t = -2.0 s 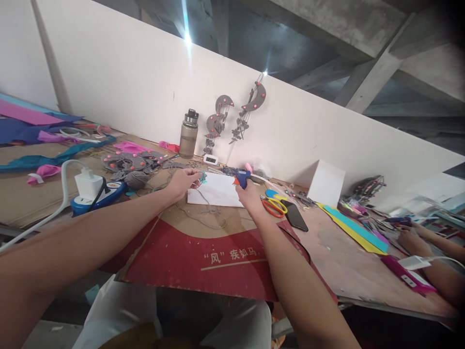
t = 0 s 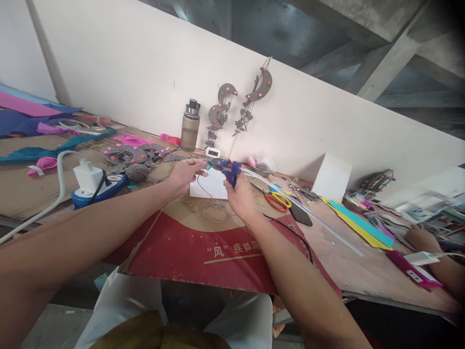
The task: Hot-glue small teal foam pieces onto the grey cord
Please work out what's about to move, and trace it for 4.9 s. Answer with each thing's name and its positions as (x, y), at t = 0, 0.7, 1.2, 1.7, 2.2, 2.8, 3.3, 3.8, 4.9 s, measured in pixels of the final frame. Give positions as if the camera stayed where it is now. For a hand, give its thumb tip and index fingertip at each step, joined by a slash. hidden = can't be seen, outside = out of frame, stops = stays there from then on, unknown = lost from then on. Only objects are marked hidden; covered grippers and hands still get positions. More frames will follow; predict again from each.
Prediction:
blue hot glue gun: (230, 169) (230, 169) (231, 169) (234, 169) hidden hidden (222, 182) stops
grey cord with teal foam piece: (208, 167) (208, 167) (208, 166) (205, 166) (208, 169) (219, 171) (221, 172) (221, 176) (220, 181)
left hand: (208, 164)/(206, 166) (208, 164)/(206, 166) (208, 164)/(206, 166) (205, 163)/(203, 166) (209, 166)/(208, 168) (218, 169)/(217, 170) (222, 171)/(220, 171) (222, 174)/(220, 175) (222, 178)/(221, 180)

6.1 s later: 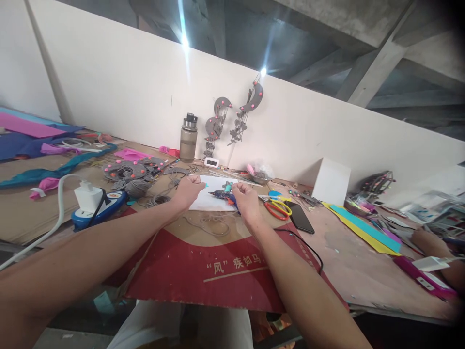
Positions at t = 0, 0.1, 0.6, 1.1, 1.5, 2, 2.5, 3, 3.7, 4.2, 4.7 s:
grey cord with teal foam piece: (227, 188) (227, 189) (224, 190) (223, 191) (221, 191) (221, 192) (220, 193) (219, 194) (217, 194) (218, 195) (221, 193)
right hand: (232, 185)/(230, 190) (232, 186)/(230, 191) (229, 188)/(228, 193) (228, 190)/(225, 194) (227, 189)/(224, 194) (226, 190)/(224, 194) (225, 191)/(223, 195) (225, 193)/(222, 195) (224, 193)/(221, 196) (224, 194)/(221, 196) (228, 191)/(224, 194)

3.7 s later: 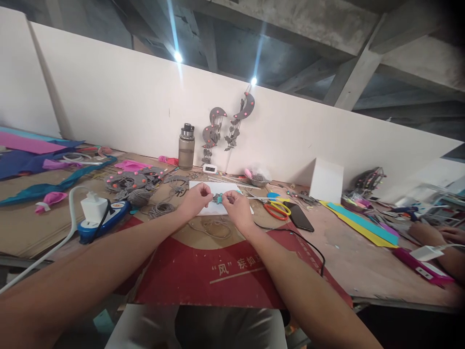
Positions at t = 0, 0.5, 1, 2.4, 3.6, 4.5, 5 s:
left hand: (213, 196)/(210, 194) (214, 195)/(211, 194) (215, 193)/(208, 194) (212, 183)/(210, 194) (221, 196)/(220, 197) (219, 194)/(216, 195) (219, 192)/(217, 199)
right hand: (224, 197)/(222, 200) (224, 197)/(222, 200) (228, 195)/(224, 198) (233, 192)/(229, 194) (227, 195)/(224, 197) stops

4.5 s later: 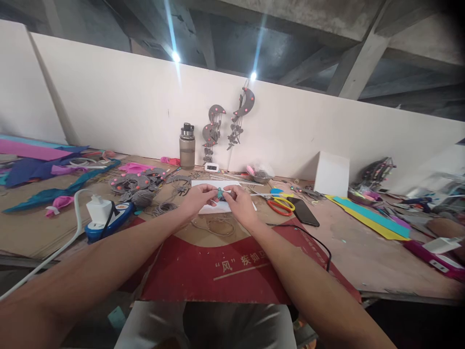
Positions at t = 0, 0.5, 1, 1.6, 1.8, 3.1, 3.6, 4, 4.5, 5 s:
blue hot glue gun: (220, 199) (220, 199) (220, 199) (220, 199) (220, 199) (245, 175) (242, 175) (228, 183) (222, 187) (221, 188)
grey cord with teal foam piece: (220, 194) (224, 196) (222, 199) (222, 194) (219, 194) (207, 189) (207, 189) (205, 187) stops
left hand: (220, 192)/(217, 193) (220, 190)/(219, 198) (223, 199)/(222, 202) (222, 194)/(219, 199) (220, 195)/(216, 197) (208, 191)/(204, 191) (207, 188)/(203, 190) (203, 185)/(200, 187) stops
right hand: (226, 193)/(224, 191) (229, 193)/(227, 196) (225, 197)/(221, 194) (226, 195)/(226, 200) (227, 195)/(227, 192) (244, 185)/(245, 184) (239, 185)/(245, 181) (228, 192)/(229, 188) (228, 197)/(227, 187) (228, 197)/(227, 188)

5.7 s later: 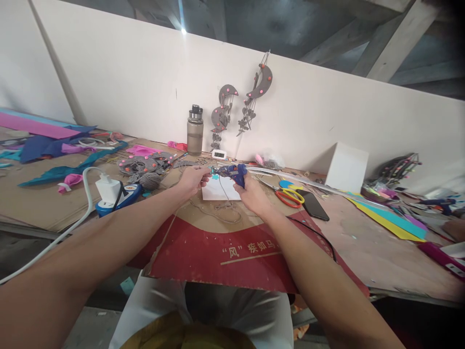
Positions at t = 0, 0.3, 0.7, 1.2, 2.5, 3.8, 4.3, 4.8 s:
blue hot glue gun: (235, 173) (236, 173) (235, 172) (247, 174) hidden hidden hidden hidden
grey cord with teal foam piece: (214, 172) (214, 172) (214, 171) (212, 172) (224, 178) (230, 181) stops
left hand: (213, 170)/(209, 172) (214, 171)/(209, 173) (214, 170)/(209, 172) (212, 171)/(208, 172) (224, 181)/(218, 180) (233, 185)/(231, 178) (235, 188)/(230, 184) (236, 187)/(232, 186)
right hand: (236, 184)/(236, 174) (236, 185)/(236, 174) (236, 185)/(236, 173) (246, 183)/(245, 185) (233, 179)/(233, 183) (235, 178)/(236, 185) (233, 178)/(237, 188) (234, 176)/(235, 193)

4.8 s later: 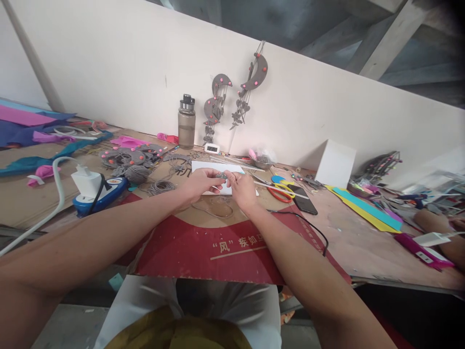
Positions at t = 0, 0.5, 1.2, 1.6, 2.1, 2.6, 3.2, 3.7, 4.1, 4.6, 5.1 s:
right hand: (226, 171)/(227, 187) (226, 171)/(227, 188) (227, 169)/(225, 188) (227, 174)/(226, 173) (229, 171)/(229, 177) (228, 171)/(231, 180) (226, 174)/(226, 175) (229, 176)/(228, 178) (228, 177)/(229, 179) (224, 181)/(224, 182) (226, 176)/(228, 180)

